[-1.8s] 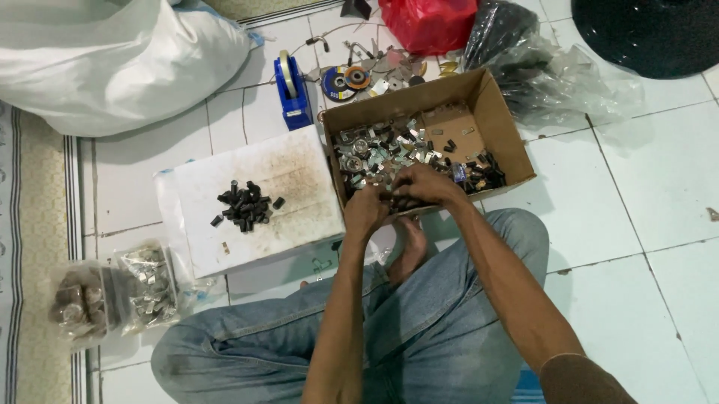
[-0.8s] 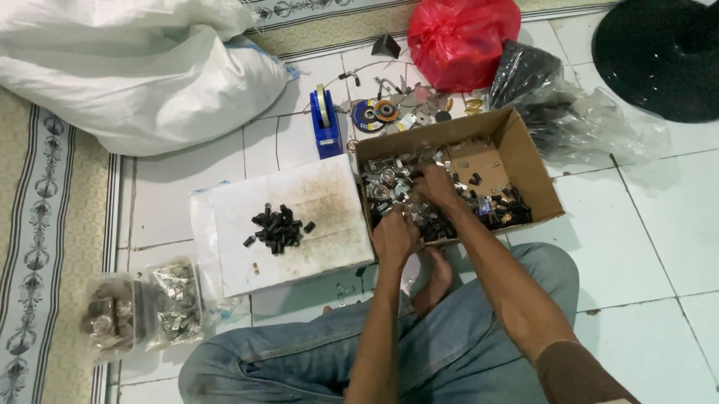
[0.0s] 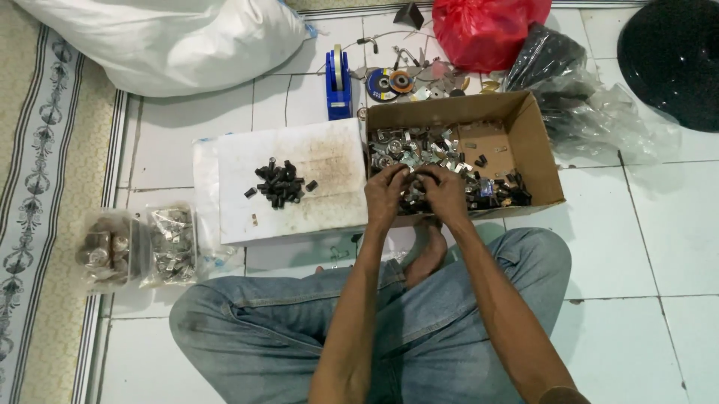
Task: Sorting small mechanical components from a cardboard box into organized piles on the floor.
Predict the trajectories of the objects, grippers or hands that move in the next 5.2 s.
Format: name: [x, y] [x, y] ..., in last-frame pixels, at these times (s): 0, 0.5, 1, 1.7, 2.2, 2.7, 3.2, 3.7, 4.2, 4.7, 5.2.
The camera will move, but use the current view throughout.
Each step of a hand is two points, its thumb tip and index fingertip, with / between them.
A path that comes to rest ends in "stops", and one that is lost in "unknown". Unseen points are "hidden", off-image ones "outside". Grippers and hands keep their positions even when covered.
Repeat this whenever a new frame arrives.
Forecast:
small black plastic sleeve: [415, 173] [419, 171] [417, 173] [417, 174] [416, 175] [421, 177] [419, 173] [419, 174] [421, 165] [403, 183] [367, 201]
left hand: [408, 173]/[407, 167] [415, 180]/[413, 171] [414, 180]/[414, 176] [414, 182]/[414, 177] [415, 183]/[415, 179] [417, 182]/[416, 177] [415, 181]/[412, 175] [417, 180]/[415, 174] [403, 179]/[401, 175] [396, 190]/[393, 183] [366, 209]/[363, 199]
right hand: [419, 180]/[414, 172] [423, 171]/[421, 166] [422, 176]/[421, 169] [423, 177]/[417, 170] [425, 181]/[418, 175] [426, 183]/[418, 175] [426, 177]/[420, 171] [427, 177]/[419, 170] [425, 171]/[421, 164] [408, 190]/[406, 180] [370, 206]/[365, 195]

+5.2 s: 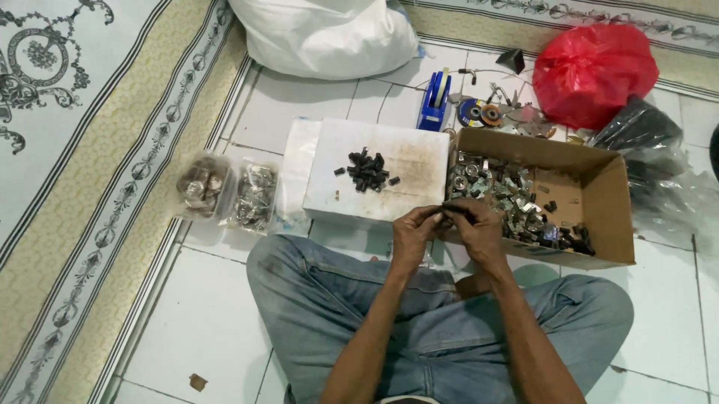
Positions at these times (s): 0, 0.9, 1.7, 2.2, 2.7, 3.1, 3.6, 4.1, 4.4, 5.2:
small black plastic sleeve: [445, 209] [537, 215] [510, 204] [495, 197] [502, 191] hidden hidden hidden hidden hidden
left hand: [441, 216]/[440, 207] [467, 199]/[471, 191] [456, 208]/[463, 199] [474, 208]/[477, 194] [481, 206]/[482, 195] [481, 198]/[481, 190] [476, 196]/[476, 188] [472, 197]/[472, 190] stops
right hand: [447, 213]/[446, 203] [532, 221]/[532, 209] [470, 196]/[470, 192] [492, 204]/[488, 192] [498, 201]/[500, 185] [489, 207]/[485, 205] [484, 208]/[484, 202] [471, 201]/[470, 197] [483, 209]/[481, 194] [476, 209]/[472, 200]

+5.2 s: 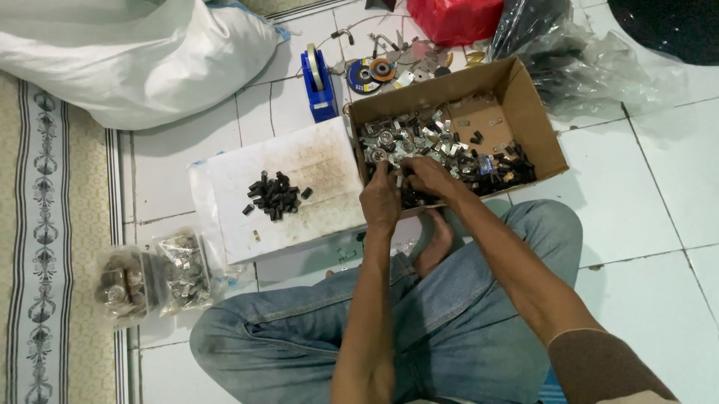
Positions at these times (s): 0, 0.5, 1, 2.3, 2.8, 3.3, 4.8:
small black plastic sleeve: hidden [421, 163] [413, 172] stops
small silver metal clip: hidden [392, 173] [404, 172] [405, 170] [407, 172] [408, 171] [405, 178]
left hand: [392, 177]/[389, 166] [394, 173]/[391, 166] [407, 179]/[406, 172] [406, 179]/[404, 171] [407, 179]/[403, 172] [406, 180]/[405, 172] [395, 174]/[405, 174]
right hand: [408, 178]/[402, 170] [421, 169]/[423, 158] [414, 176]/[413, 169] [416, 178]/[410, 166] [419, 181]/[409, 170] [417, 177]/[407, 167] [415, 177]/[416, 171]

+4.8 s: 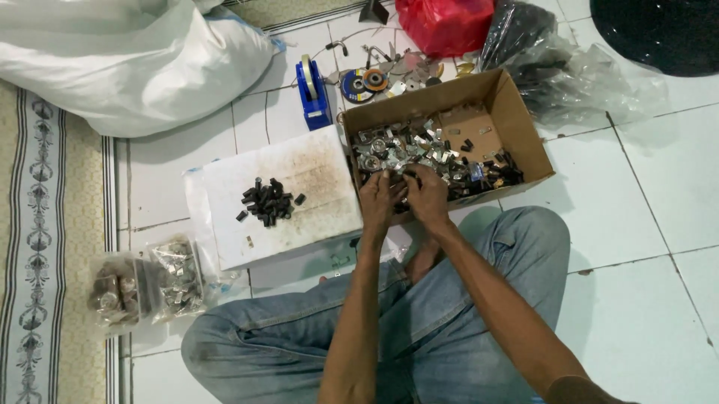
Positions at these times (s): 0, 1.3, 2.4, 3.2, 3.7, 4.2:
left hand: [386, 172]/[396, 173] [399, 179]/[394, 172] stops
right hand: [405, 176]/[406, 170] [415, 164]/[415, 158] [407, 167]/[406, 163] stops

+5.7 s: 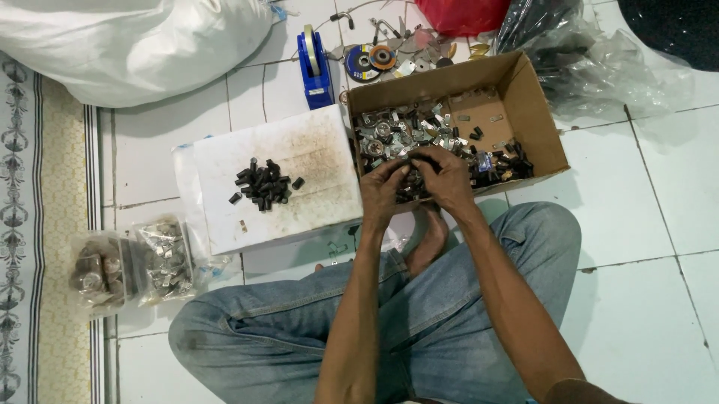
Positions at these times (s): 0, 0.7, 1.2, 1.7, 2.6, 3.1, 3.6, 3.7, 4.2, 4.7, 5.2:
small black plastic sleeve: [409, 159] [411, 163] [410, 164] [409, 166] [411, 168] [413, 165] [340, 176] [304, 185] [261, 188] hidden hidden
left hand: [406, 168]/[404, 160] [407, 169]/[406, 162] [411, 170]/[407, 161] [408, 171]/[405, 164] [410, 176]/[408, 168] [411, 175]/[408, 165] [350, 177]/[341, 170] [313, 185]/[305, 181] [273, 189]/[258, 179] [395, 184]/[397, 166] [390, 183]/[395, 169]
right hand: [415, 162]/[412, 154] [423, 162]/[412, 158] [422, 166]/[412, 162] [418, 170]/[411, 164] [425, 172]/[414, 171] [423, 168]/[416, 159] [413, 166]/[411, 152] [412, 164]/[409, 152] [432, 154]/[426, 139] [438, 167]/[446, 157] [421, 153]/[419, 149]

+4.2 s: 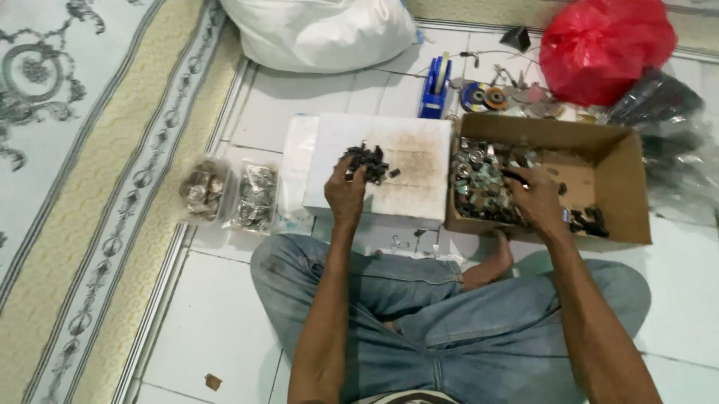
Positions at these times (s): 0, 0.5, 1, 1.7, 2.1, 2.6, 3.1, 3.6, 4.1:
small black plastic sleeve: hidden [511, 193] [504, 191] [492, 186] [496, 186] [492, 184] stops
left hand: [362, 170]/[352, 158] [464, 202]/[471, 186] [457, 201]/[466, 190] [478, 184]/[479, 184] [487, 186]/[485, 184] stops
right hand: [512, 183]/[509, 169] [505, 201]/[514, 195] [490, 186]/[488, 182] [486, 196]/[491, 181] [489, 196]/[495, 181] [490, 191]/[491, 182] [492, 188]/[493, 179] stops

